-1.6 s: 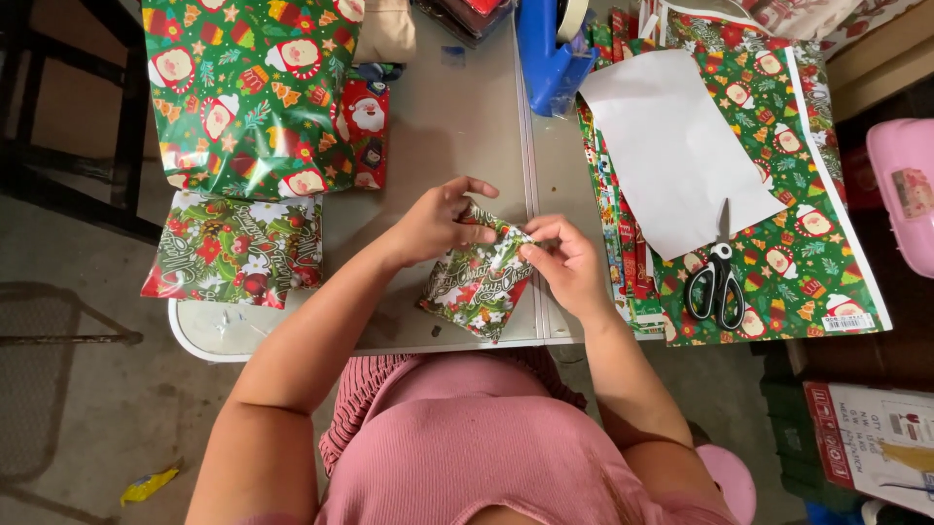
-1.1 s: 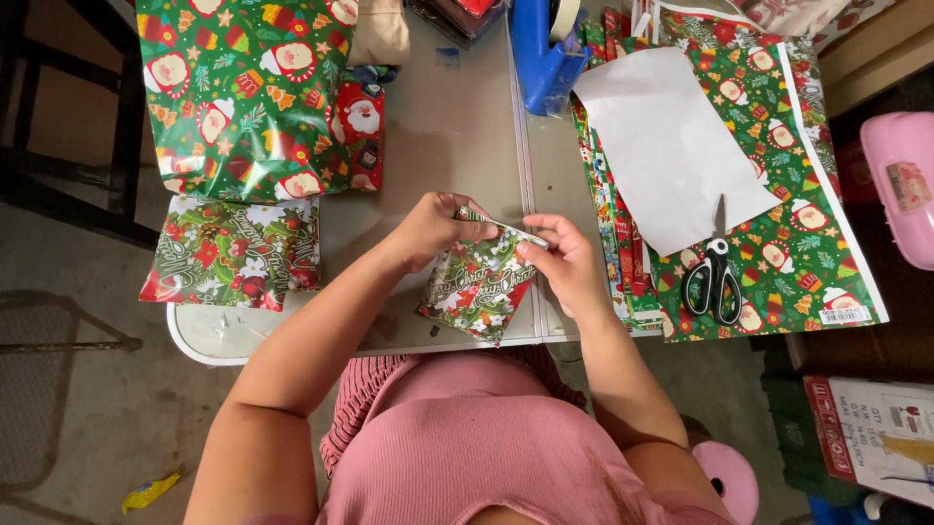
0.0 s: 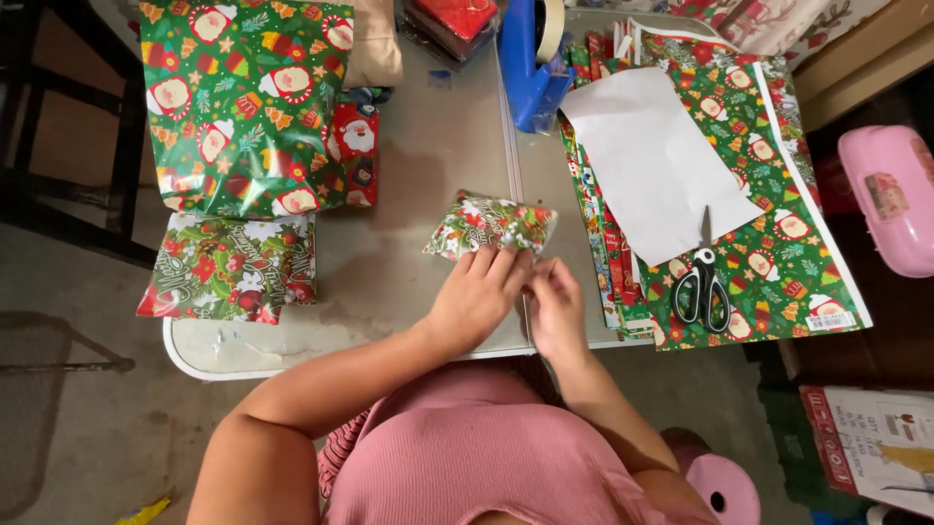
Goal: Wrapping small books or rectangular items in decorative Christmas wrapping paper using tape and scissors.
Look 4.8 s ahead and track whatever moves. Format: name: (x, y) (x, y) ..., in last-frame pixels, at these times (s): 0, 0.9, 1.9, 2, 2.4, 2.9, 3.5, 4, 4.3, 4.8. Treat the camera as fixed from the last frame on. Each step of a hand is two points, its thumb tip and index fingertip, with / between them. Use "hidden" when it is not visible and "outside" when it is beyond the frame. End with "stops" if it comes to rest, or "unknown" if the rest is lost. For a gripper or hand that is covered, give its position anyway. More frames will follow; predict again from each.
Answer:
small gift wrapped in floral Christmas paper: (492, 230) (497, 267) (464, 245) stops
left hand: (516, 281)/(525, 257) (485, 277)/(481, 265) (450, 300)/(454, 291) (448, 300)/(451, 295) (444, 298)/(440, 298) (447, 294)/(434, 296) (442, 290)/(424, 291) (469, 319)/(476, 300) (470, 315)/(479, 295) (440, 321)/(445, 299)
right hand: (526, 269)/(532, 278) (520, 272)/(520, 262) (505, 288)/(504, 289) (503, 289)/(504, 289) (501, 292)/(504, 295) (502, 285)/(511, 290) (502, 287)/(516, 288) (497, 288)/(515, 287) (487, 295)/(486, 296) (517, 293)/(506, 288)

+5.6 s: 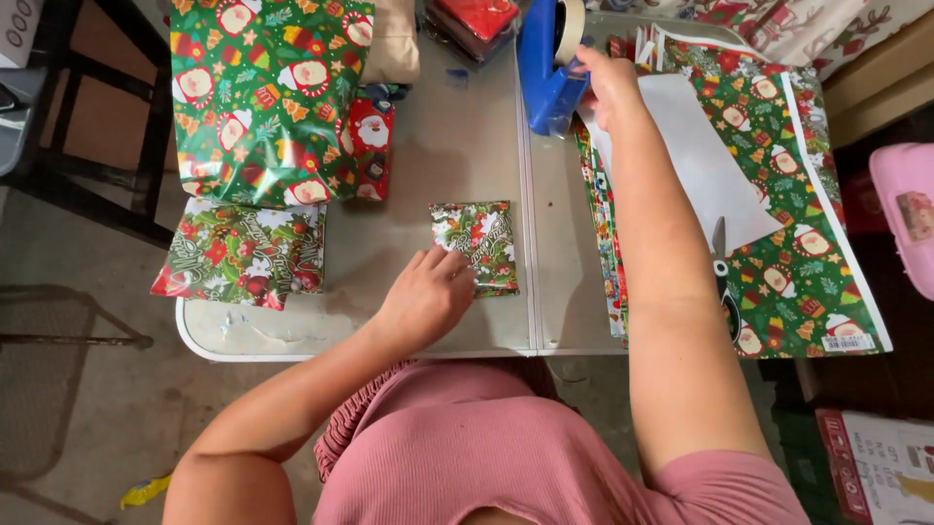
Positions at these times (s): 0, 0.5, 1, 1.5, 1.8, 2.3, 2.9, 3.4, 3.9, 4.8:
strip of clear tape: hidden (577, 123) (548, 139) (483, 215) (480, 299) (478, 289) (479, 287) (477, 285) (478, 283) hidden
left hand: (468, 280)/(459, 288) (556, 115)/(543, 133) (554, 114)/(542, 112) (464, 205)/(454, 210) (459, 311)/(454, 309) (461, 299)/(449, 300) (462, 294)/(449, 298) (461, 293)/(446, 298) (460, 293)/(442, 292) (460, 292)/(439, 275)
right hand: (579, 48)/(576, 68) (580, 127)/(581, 137) (550, 147)/(548, 152) (503, 233)/(499, 230) (508, 305)/(496, 290) (500, 293)/(491, 280) (495, 288)/(490, 274) (493, 285)/(488, 269) (493, 289)/(507, 274) (477, 289)/(481, 264)

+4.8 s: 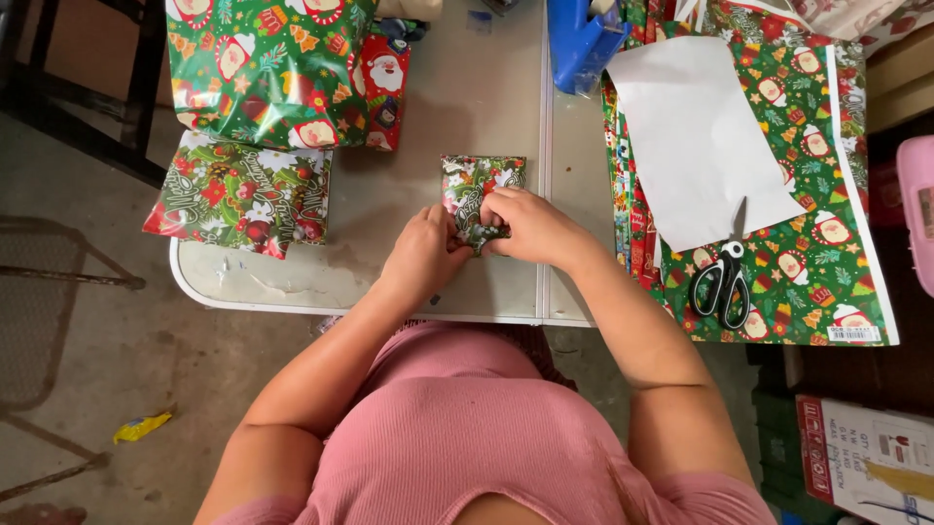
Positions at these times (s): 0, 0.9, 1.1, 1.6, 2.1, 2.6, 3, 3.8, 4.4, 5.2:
small gift wrapped in floral Christmas paper: (480, 197) (478, 198) (481, 194) (487, 193) (481, 200) (486, 209) (466, 257) (347, 162) (239, 192) (284, 177)
stack of small floral-wrapped gifts: (241, 194) (241, 194) (241, 194) (241, 194) (241, 194) (241, 194) (241, 194) (241, 194) (241, 194) (280, 200)
left hand: (467, 254)/(446, 234) (485, 296)/(491, 243) (490, 298)/(484, 239) (492, 306)/(469, 227) (471, 278)/(438, 227) (477, 292)/(466, 246) (443, 322)/(441, 291) (298, 180)/(295, 185) (181, 170)/(172, 161) (250, 162)/(203, 187)
right hand: (486, 252)/(493, 226) (491, 247)/(491, 223) (489, 239)/(490, 221) (477, 269)/(482, 222) (518, 269)/(526, 236) (503, 267)/(508, 261) (473, 321)/(481, 310) (605, 251)/(608, 251) (685, 264)/(708, 261) (344, 182)/(357, 201)

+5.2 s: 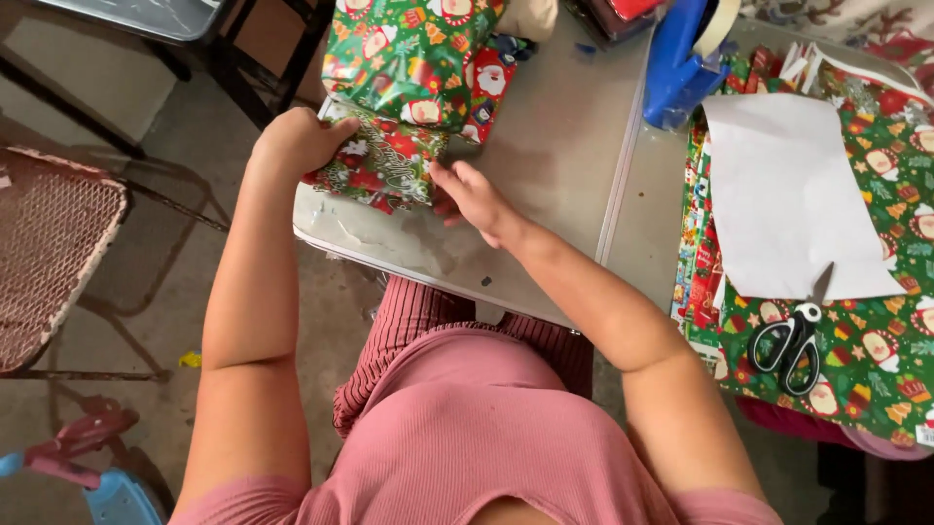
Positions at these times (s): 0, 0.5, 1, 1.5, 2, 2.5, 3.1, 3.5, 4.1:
stack of small floral-wrapped gifts: (376, 165) (381, 177) (442, 200) (404, 181) (381, 167) (394, 185) (425, 191) (575, 167) (567, 129)
left hand: (361, 133)/(319, 148) (399, 169)/(334, 137) (441, 255)/(381, 148) (382, 235)/(369, 150) (356, 208)/(331, 114) (396, 223)/(336, 139) (425, 242)/(397, 166) (535, 165)/(575, 100) (649, 227)/(657, 203)
right hand: (431, 164)/(437, 187) (395, 193)/(408, 177) (457, 253)/(482, 161) (408, 238)/(438, 165) (406, 241)/(439, 146) (411, 256)/(453, 161) (448, 236)/(477, 162) (545, 194)/(542, 185) (744, 299)/(810, 274)

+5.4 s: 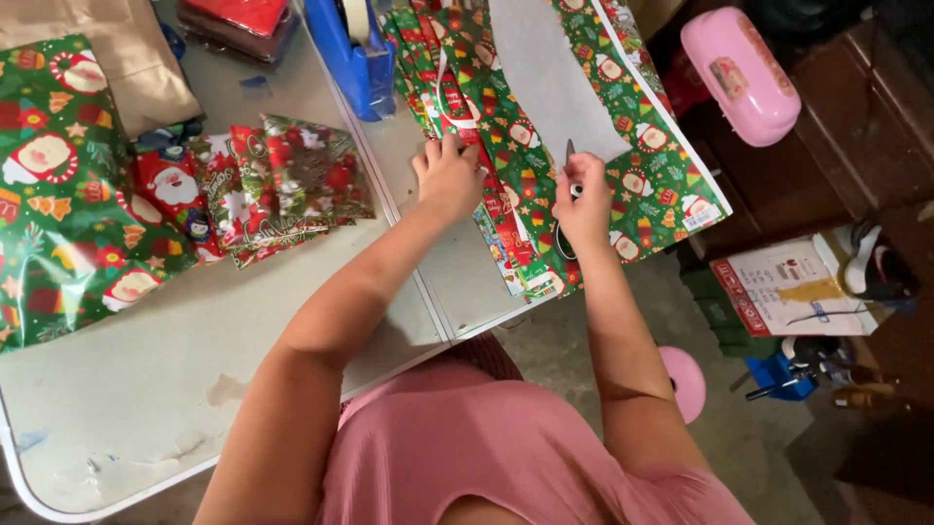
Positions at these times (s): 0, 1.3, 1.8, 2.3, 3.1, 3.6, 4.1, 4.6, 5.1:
white-backed paper offcut: (552, 80) (565, 86) (562, 93) (578, 89) (597, 89) (592, 80) (581, 93) (550, 75) (537, 68)
bunch of Christmas wrapping paper sheets: (620, 163) (625, 167) (615, 180) (623, 183) (636, 162) (638, 160) (630, 176) (470, 39) (463, 28)
left hand: (484, 176)/(476, 151) (463, 153)/(457, 128) (360, 194)/(354, 171) (404, 194)/(408, 169) (533, 178)/(522, 136) (511, 188)/(486, 135) (496, 208)/(504, 181) (467, 276)/(481, 241) outside
right hand: (558, 175)/(572, 158) (500, 204)/(522, 177) (522, 178)/(529, 175) (535, 171)/(539, 172) (535, 172)/(544, 164) (535, 168)/(540, 151) (522, 169)/(525, 149) (502, 171)/(508, 153) (502, 173)/(510, 163)

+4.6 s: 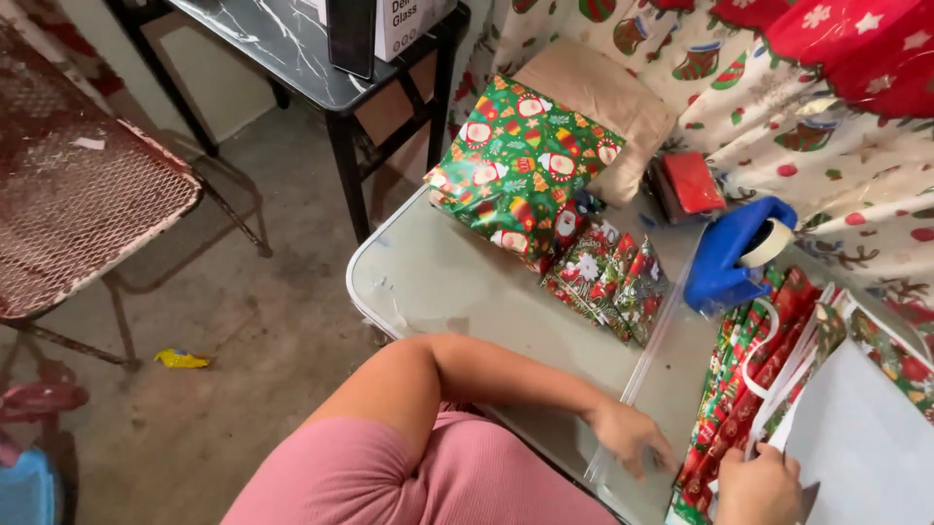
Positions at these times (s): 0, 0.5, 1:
white-backed paper offcut: (868, 445) (858, 428) (860, 478)
bunch of Christmas wrapping paper sheets: (825, 357) (821, 346) (825, 403)
left hand: (641, 478)/(673, 471) (470, 186)/(523, 173) (282, 75)/(266, 53)
right hand: (742, 453)/(759, 448) (735, 453)/(749, 455) (730, 470)/(752, 470)

